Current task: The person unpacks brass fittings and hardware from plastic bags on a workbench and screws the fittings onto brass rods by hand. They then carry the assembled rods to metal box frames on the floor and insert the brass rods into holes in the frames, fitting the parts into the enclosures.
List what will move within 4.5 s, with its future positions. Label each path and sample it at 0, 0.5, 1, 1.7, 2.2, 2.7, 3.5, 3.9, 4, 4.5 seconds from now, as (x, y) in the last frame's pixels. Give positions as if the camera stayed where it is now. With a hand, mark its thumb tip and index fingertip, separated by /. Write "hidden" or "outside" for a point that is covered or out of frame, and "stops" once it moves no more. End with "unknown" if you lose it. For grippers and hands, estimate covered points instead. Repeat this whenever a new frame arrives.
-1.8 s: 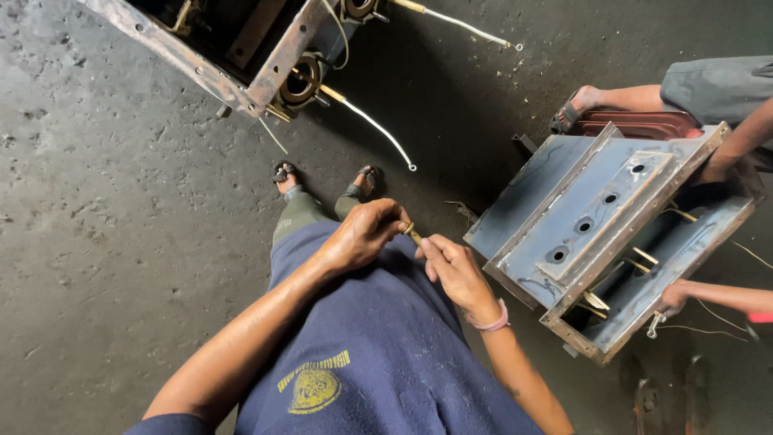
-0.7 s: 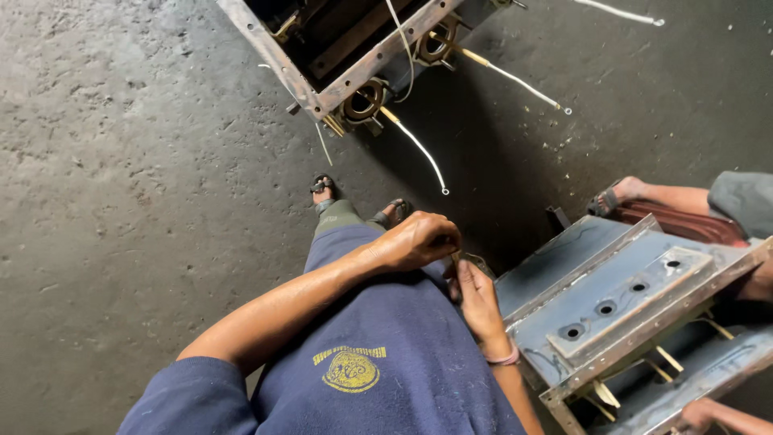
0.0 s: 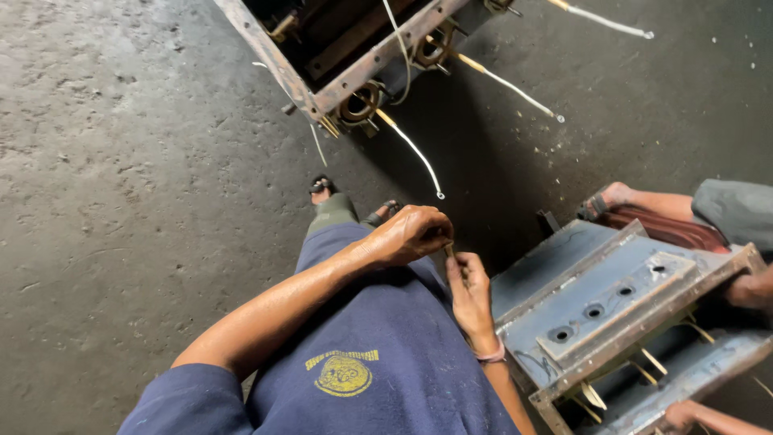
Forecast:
brass rod with flanged head: (451, 251) (436, 236) (387, 239) (399, 224) (421, 244) (428, 185) (440, 140) (437, 143) (438, 144) (423, 182)
white lead wire with ring terminal: (414, 147) (414, 147) (414, 147) (414, 147) (414, 147) (426, 142) hidden hidden hidden (387, 115)
small brass bolt: hidden hidden hidden hidden hidden (421, 127) (424, 120) (431, 118) (433, 118) (435, 138)
left hand: (446, 241)/(449, 237) (429, 225)/(433, 220) (382, 220)/(392, 215) (396, 207)/(405, 200) (403, 181)/(413, 177) (419, 124)/(423, 124) (419, 116)/(425, 110) (425, 113)/(431, 107) (428, 115)/(434, 109) (429, 139)/(437, 133)
right hand: (453, 259)/(444, 264) (441, 244)/(432, 254) (389, 244)/(379, 253) (396, 232)/(396, 234) (416, 221)/(414, 232) (453, 154)/(438, 147) (436, 120)/(425, 119) (433, 121)/(421, 121) (433, 121)/(420, 123) (442, 157)/(420, 163)

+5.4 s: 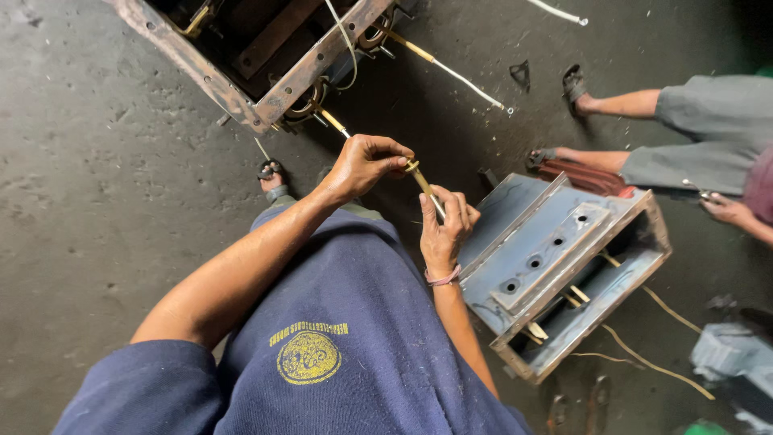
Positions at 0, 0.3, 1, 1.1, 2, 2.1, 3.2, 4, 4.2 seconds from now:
brass rod with flanged head: (426, 190) (422, 192) (414, 189) (404, 186) (384, 176) (387, 180) (418, 207) (423, 196) (424, 196)
white lead wire with ring terminal: (342, 130) (340, 134) (341, 138) (341, 137) (357, 128) (357, 127) (352, 140) stops
left hand: (405, 159)/(411, 153) (404, 165)/(412, 159) (398, 165)/(404, 149) (395, 162)/(394, 159) (375, 151)/(385, 154) (377, 153)/(382, 156) (397, 173)/(401, 172) (412, 172)/(417, 172) (416, 175)/(421, 174)
right hand: (422, 195)/(431, 191) (439, 189)/(417, 201) (422, 192)/(411, 199) (414, 192)/(405, 199) (396, 186)/(379, 197) (398, 195)/(386, 199) (425, 217)/(418, 224) (436, 209)/(427, 226) (437, 208)/(427, 234)

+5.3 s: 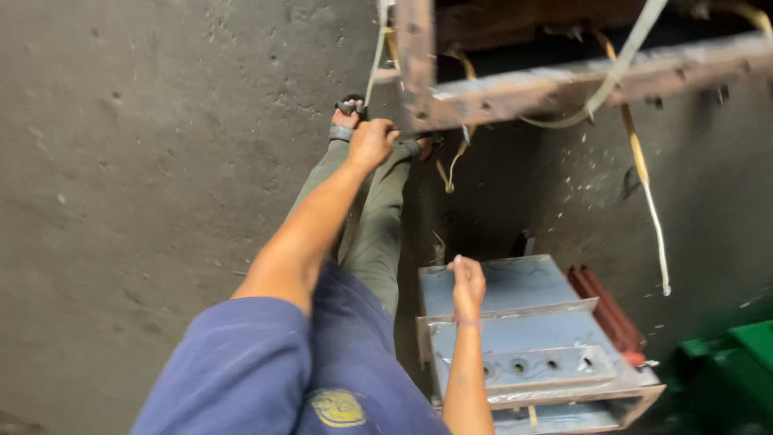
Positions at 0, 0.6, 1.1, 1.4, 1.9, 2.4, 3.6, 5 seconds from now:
brass rod with flanged head: hidden (410, 64) (429, 175) (506, 310) (532, 382) (533, 329) (537, 328) (528, 359)
left hand: (400, 130)/(395, 125) (418, 79)/(414, 83) (432, 209)/(430, 214) (472, 328)/(475, 319) (539, 363)/(538, 353) (553, 346)/(551, 335) (552, 345)/(548, 340) (541, 356)/(549, 354)
right hand: (457, 257)/(455, 257) (432, 290)/(431, 292) (450, 275)/(445, 273) (493, 314)/(480, 319) (534, 388)/(515, 375) (516, 324)/(511, 316) (529, 320)/(523, 311) (528, 359)/(506, 359)

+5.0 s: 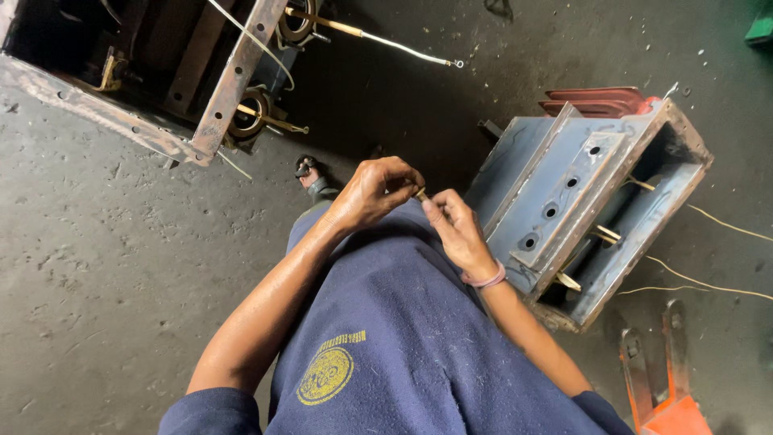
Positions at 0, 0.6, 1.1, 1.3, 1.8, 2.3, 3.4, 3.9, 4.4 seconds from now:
brass rod with flanged head: (424, 199) (447, 165) (473, 136) (467, 104) (434, 53) (413, 45) (412, 65) (456, 55) (451, 59)
white lead wire with ring terminal: (393, 43) (393, 43) (393, 43) (393, 43) (389, 41) (364, 28) (349, 29) (361, 32) (364, 39)
small brass bolt: hidden hidden hidden (442, 63) (380, 19) (371, 30) (395, 33) (418, 43) hidden
left hand: (413, 188)/(418, 181) (430, 141)/(436, 136) (441, 107)/(445, 100) (427, 67)/(430, 62) (377, 20)/(376, 14) (369, 33)/(365, 24) (392, 36)/(392, 25) (409, 45)/(407, 38) (412, 53)/(411, 46)
right hand: (430, 199)/(429, 215) (438, 167)/(447, 174) (463, 124)/(461, 138) (470, 71)/(451, 86) (433, 22)/(410, 33) (404, 18)/(387, 34) (406, 44)/(389, 55) (456, 61)/(455, 57) (450, 66)/(450, 57)

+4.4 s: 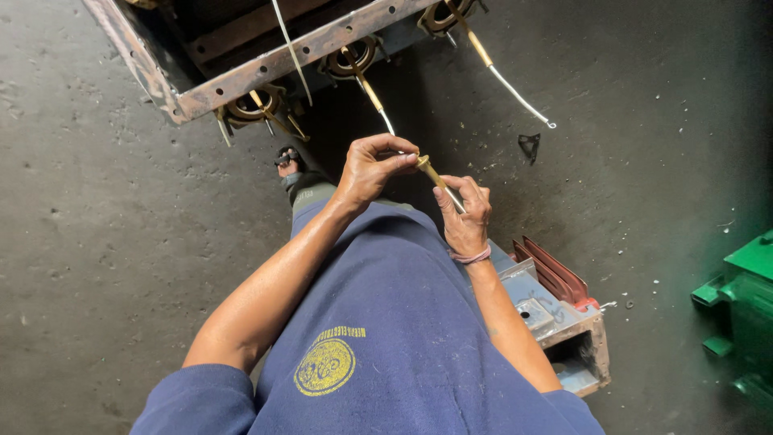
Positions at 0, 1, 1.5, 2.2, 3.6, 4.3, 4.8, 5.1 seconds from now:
brass rod with flanged head: (440, 182) (445, 188) (444, 189) (436, 174) (424, 180) (427, 175) (433, 178) (444, 187)
left hand: (412, 157)/(415, 151) (422, 171)/(425, 163) (426, 173)/(428, 167) (422, 161)/(425, 155) (411, 160)/(415, 148) (413, 158)/(422, 153) (422, 154)/(426, 152) (423, 160)/(428, 156)
right hand: (434, 187)/(441, 180) (442, 194)/(446, 186) (443, 196)/(451, 187) (449, 182)/(446, 182) (431, 181)/(424, 195) (434, 175)/(424, 192) (446, 188)/(439, 197) (462, 192)/(453, 203)

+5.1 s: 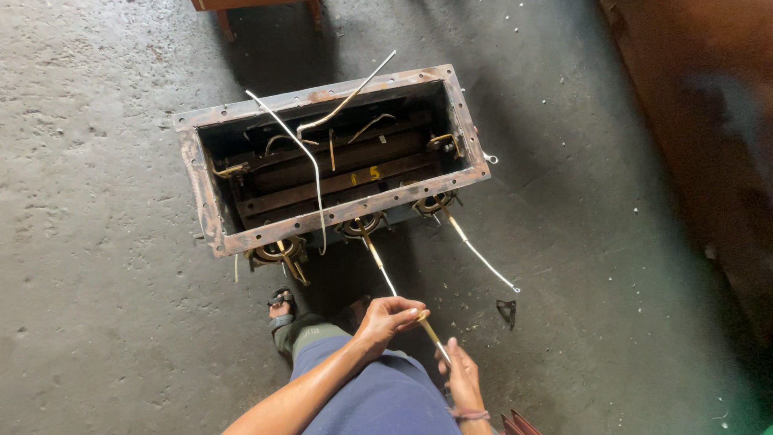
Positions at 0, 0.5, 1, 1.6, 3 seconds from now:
brass rod with flanged head: (434, 337) (436, 338) (430, 344) (433, 340) (371, 288)
white lead wire with ring terminal: (385, 274) (383, 274) (383, 280) (385, 277) (373, 258)
left hand: (415, 309)/(420, 307) (414, 314)/(420, 311) (411, 318)/(417, 314) (419, 318)/(425, 312) (325, 350)/(325, 344)
right hand: (449, 345)/(440, 356) (455, 346)/(446, 362) (447, 355)/(437, 366) (450, 351)/(448, 372) (416, 338)/(420, 339)

